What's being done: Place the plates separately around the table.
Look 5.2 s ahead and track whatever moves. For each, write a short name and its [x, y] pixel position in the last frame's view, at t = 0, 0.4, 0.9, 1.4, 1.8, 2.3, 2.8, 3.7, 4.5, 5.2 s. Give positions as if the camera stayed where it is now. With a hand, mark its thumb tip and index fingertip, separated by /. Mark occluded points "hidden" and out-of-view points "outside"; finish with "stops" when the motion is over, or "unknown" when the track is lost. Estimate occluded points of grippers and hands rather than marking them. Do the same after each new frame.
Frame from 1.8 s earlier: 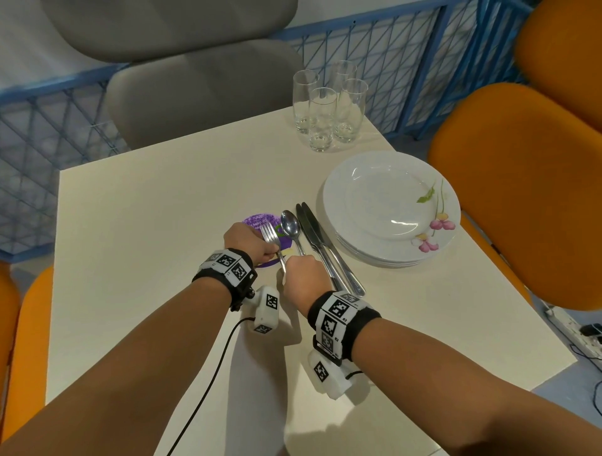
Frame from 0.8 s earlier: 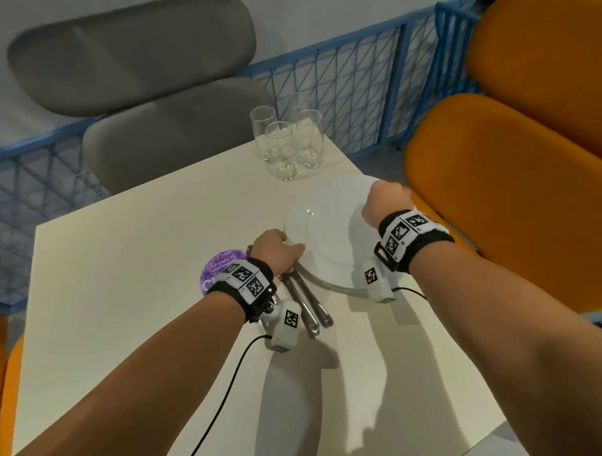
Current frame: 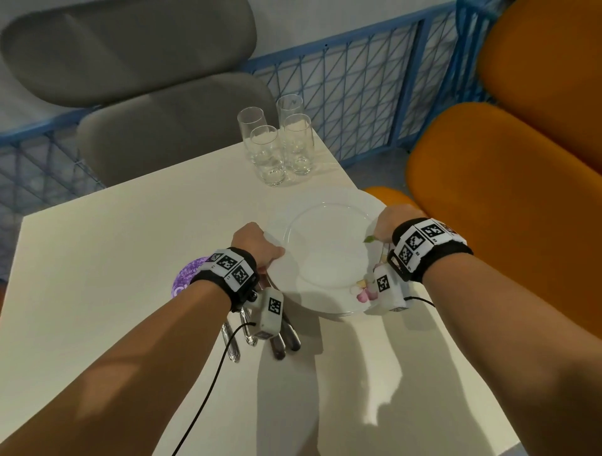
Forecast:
white plate with pink flowers: [329, 248] [315, 240] [193, 234] [148, 216] [160, 210] [167, 207] [168, 204] [162, 208] stops
left hand: [286, 249]/[268, 243] [266, 250]/[252, 254] [140, 253]/[129, 251] [110, 239]/[94, 246] [127, 230]/[106, 235] [133, 226]/[109, 231] [133, 225]/[116, 230] [126, 229]/[110, 233] [125, 227]/[106, 235] [251, 228]/[242, 225]
right hand: [377, 229]/[390, 239] [369, 215]/[381, 218] [256, 218]/[261, 217] [209, 200]/[206, 191] [215, 194]/[209, 186] [216, 188]/[215, 184] [223, 191]/[219, 186] [217, 198]/[213, 190] [206, 198]/[215, 192] [347, 197]/[356, 194]

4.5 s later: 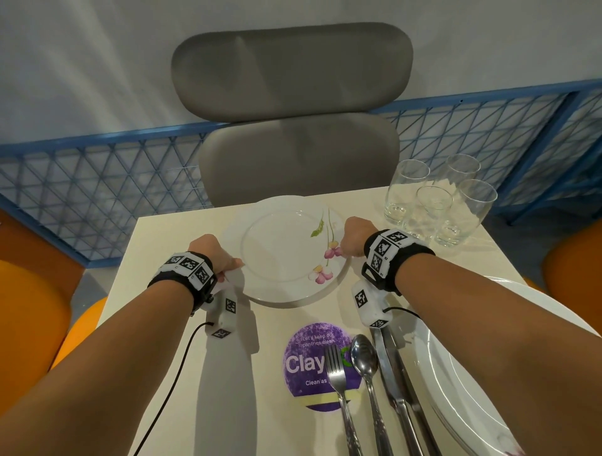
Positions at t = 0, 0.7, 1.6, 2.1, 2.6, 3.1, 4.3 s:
white plate with pink flowers: [499, 369] [499, 369] [488, 359] [412, 321] [205, 397] [154, 430] [125, 450]
left hand: [242, 261]/[223, 266] [421, 320]/[398, 306] [461, 376]/[432, 363] [372, 355]/[336, 352] outside/[89, 448] outside outside
right hand: [337, 251]/[349, 246] [564, 314]/[569, 309] outside [532, 319]/[531, 311] [258, 381]/[278, 347] [197, 395]/[219, 354] [204, 411]/[215, 397]

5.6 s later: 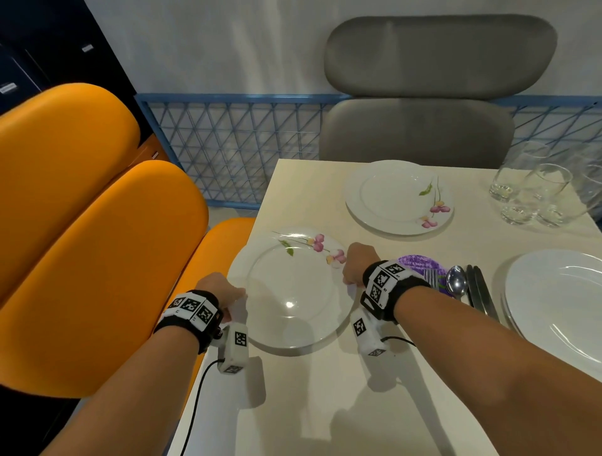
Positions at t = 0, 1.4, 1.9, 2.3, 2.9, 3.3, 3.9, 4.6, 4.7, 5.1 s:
white plate with pink flowers: [566, 310] [566, 310] [566, 310] [566, 310] [570, 323] [563, 323] [507, 382] [425, 453] [425, 454] [425, 448]
left hand: [244, 292]/[231, 304] [233, 306]/[223, 295] [301, 262]/[285, 252] [492, 284]/[474, 277] [560, 332]/[504, 300] [554, 339]/[508, 308] [454, 375]/[437, 322] [374, 397]/[388, 341] [375, 392]/[388, 338] [358, 426]/[345, 389]
right hand: [348, 274]/[352, 267] [345, 273]/[348, 271] [428, 234]/[425, 224] outside outside outside outside outside outside [528, 433]/[535, 418]

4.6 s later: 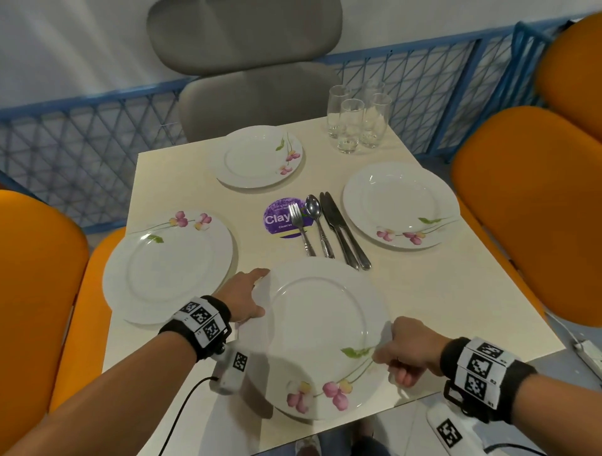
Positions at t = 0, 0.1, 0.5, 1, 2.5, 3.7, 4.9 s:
white plate with pink flowers: [316, 336] [316, 336] [317, 333] [325, 337] [326, 344] [328, 344] [324, 329]
left hand: [265, 313]/[269, 269] [266, 310]/[269, 268] [254, 338]/[242, 319] [249, 339]/[253, 316] [259, 324]/[263, 300] [250, 333]/[263, 310] [285, 274]/[282, 255]
right hand: [386, 367]/[394, 357] [385, 367]/[394, 359] [366, 285]/[373, 275] [399, 321]/[389, 300] [398, 337]/[391, 312] [395, 324]/[386, 299] [370, 257]/[372, 258]

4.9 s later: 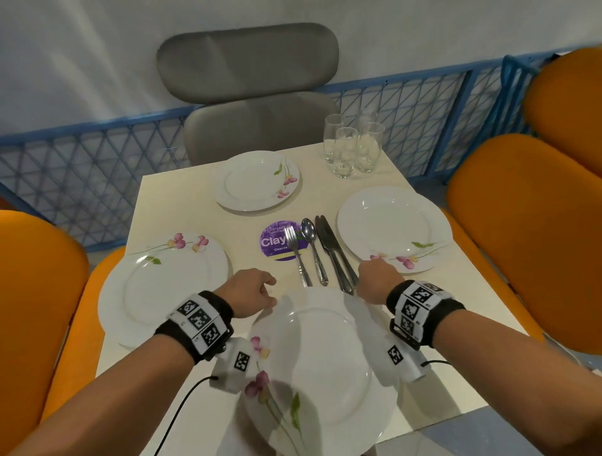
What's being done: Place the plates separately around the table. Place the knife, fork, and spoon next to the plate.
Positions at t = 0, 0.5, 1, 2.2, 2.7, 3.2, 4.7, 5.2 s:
bunch of silver table knives: [335, 254] [337, 244] [334, 243] [339, 239] [341, 238] [341, 231] [311, 218] [300, 215]
left hand: [277, 298]/[275, 279] [328, 260]/[326, 243] [332, 264]/[326, 243] [336, 255]/[336, 245] [342, 249]/[342, 253] [342, 239]/[349, 242] [315, 217]/[324, 215] [305, 219]/[317, 217]
right hand: [362, 282]/[365, 282] [346, 275]/[353, 277] [347, 277]/[346, 272] [347, 275]/[349, 272] unknown

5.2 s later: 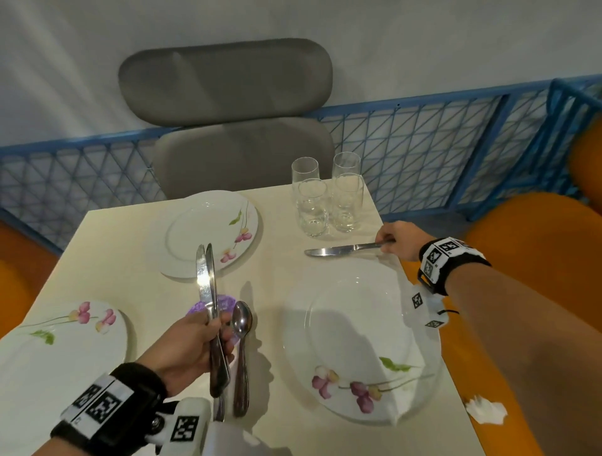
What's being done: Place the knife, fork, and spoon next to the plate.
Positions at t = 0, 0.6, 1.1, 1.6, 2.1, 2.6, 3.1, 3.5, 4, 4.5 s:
single silver table knife: [348, 248] [339, 255] stops
bunch of silver table knives: [213, 315] [211, 312] [205, 314] [202, 314] [200, 314] [198, 312] [198, 315] [198, 316] [204, 317] [228, 330]
left hand: [219, 321]/[233, 322] [217, 319]/[230, 319] [210, 321]/[225, 320] [207, 320]/[222, 318] [205, 320]/[219, 318] [204, 318]/[218, 316] [204, 320]/[217, 318] [203, 322]/[218, 320] [211, 322]/[223, 321] [236, 333]/[243, 335]
right hand: [383, 249]/[378, 245] [374, 250]/[366, 248] [375, 250]/[362, 247] [376, 248]/[364, 238] [382, 250]/[375, 248] [383, 246]/[373, 246] [383, 247]/[375, 247] [386, 247]/[377, 249] [384, 243]/[375, 229] [271, 324]/[273, 322]

